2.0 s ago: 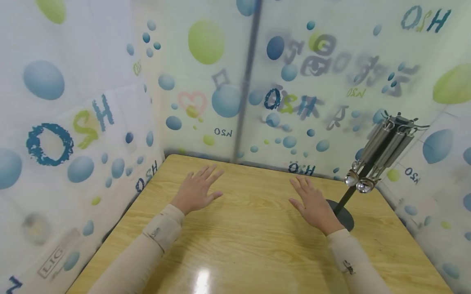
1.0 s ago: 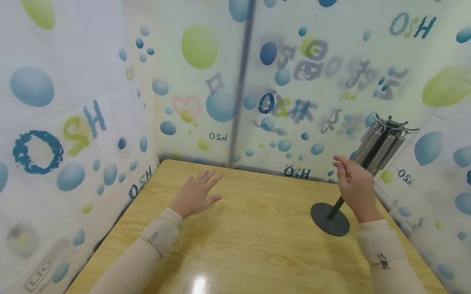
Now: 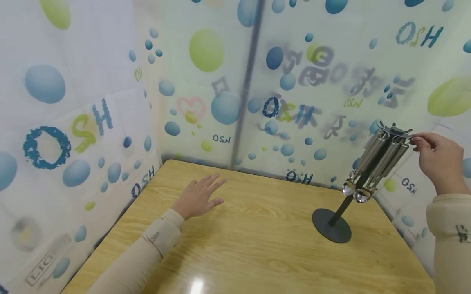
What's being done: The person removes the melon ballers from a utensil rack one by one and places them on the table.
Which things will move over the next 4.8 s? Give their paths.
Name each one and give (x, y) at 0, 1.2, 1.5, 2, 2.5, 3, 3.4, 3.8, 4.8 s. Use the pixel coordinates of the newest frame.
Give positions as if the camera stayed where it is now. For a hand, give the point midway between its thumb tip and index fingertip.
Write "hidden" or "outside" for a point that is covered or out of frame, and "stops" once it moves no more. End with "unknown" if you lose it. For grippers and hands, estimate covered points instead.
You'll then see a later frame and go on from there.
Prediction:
left hand: (220, 190) (241, 176) (254, 170) (271, 167) (285, 165) (299, 167) (312, 167) (324, 165) (353, 154)
right hand: (416, 134) (409, 135) stops

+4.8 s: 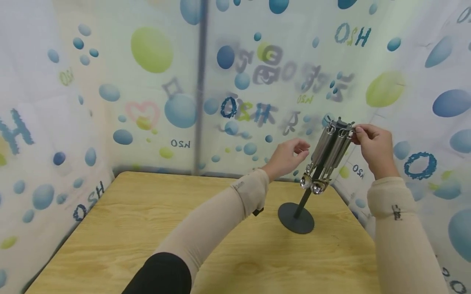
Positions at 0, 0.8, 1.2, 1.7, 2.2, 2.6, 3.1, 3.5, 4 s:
stainless steel melon baller: (319, 155) (322, 156) (319, 158) (315, 159) (313, 159) (313, 159) (302, 161) (292, 163) (281, 169)
left hand: (306, 149) (319, 150) (319, 149) (319, 150) (318, 147) (317, 148) (305, 150) (295, 150) (283, 157)

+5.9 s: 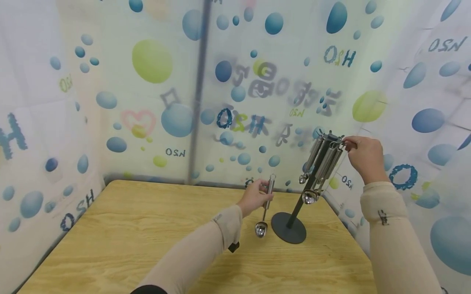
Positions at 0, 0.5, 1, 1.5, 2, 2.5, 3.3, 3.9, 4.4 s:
stainless steel melon baller: (267, 203) (268, 211) (268, 216) (266, 221) (266, 225) (266, 228) (266, 229) (272, 238) (272, 238)
left hand: (269, 191) (270, 196) (266, 201) (262, 206) (262, 211) (262, 217) (260, 218) (271, 196) (298, 178)

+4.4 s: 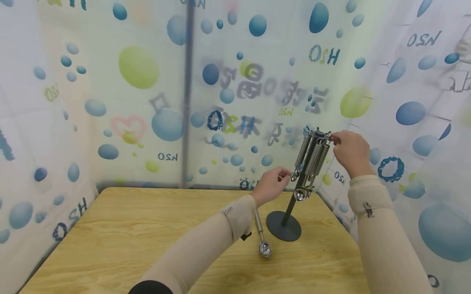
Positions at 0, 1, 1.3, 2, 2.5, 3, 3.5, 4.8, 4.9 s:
stainless steel melon baller: (311, 167) (310, 167) (310, 168) (311, 172) (309, 175) (300, 176) (287, 182) (258, 198) (256, 200)
left hand: (287, 176) (309, 158) (312, 161) (314, 161) (312, 164) (302, 166) (288, 172) (256, 188) (254, 189)

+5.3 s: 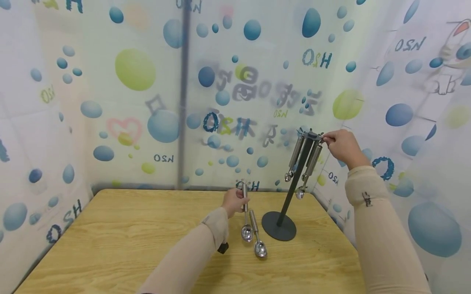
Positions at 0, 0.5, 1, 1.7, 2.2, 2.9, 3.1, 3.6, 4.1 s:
stainless steel melon baller: (245, 210) (242, 220) (242, 228) (242, 230) (243, 229) (245, 255) stops
left hand: (244, 198) (239, 209) (238, 217) (237, 221) (237, 221) (242, 211) (249, 202) (275, 186) (296, 174)

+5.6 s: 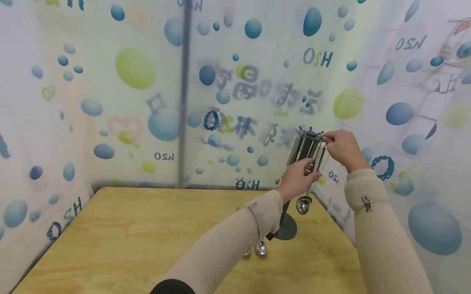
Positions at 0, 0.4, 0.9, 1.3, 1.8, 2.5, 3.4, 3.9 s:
stainless steel melon baller: (313, 173) (315, 173) (312, 175) (308, 176) (295, 181) (275, 188) (249, 194) (237, 202)
left hand: (316, 167) (317, 167) (316, 170) (310, 172) (299, 173) (277, 173) (250, 181) (238, 190)

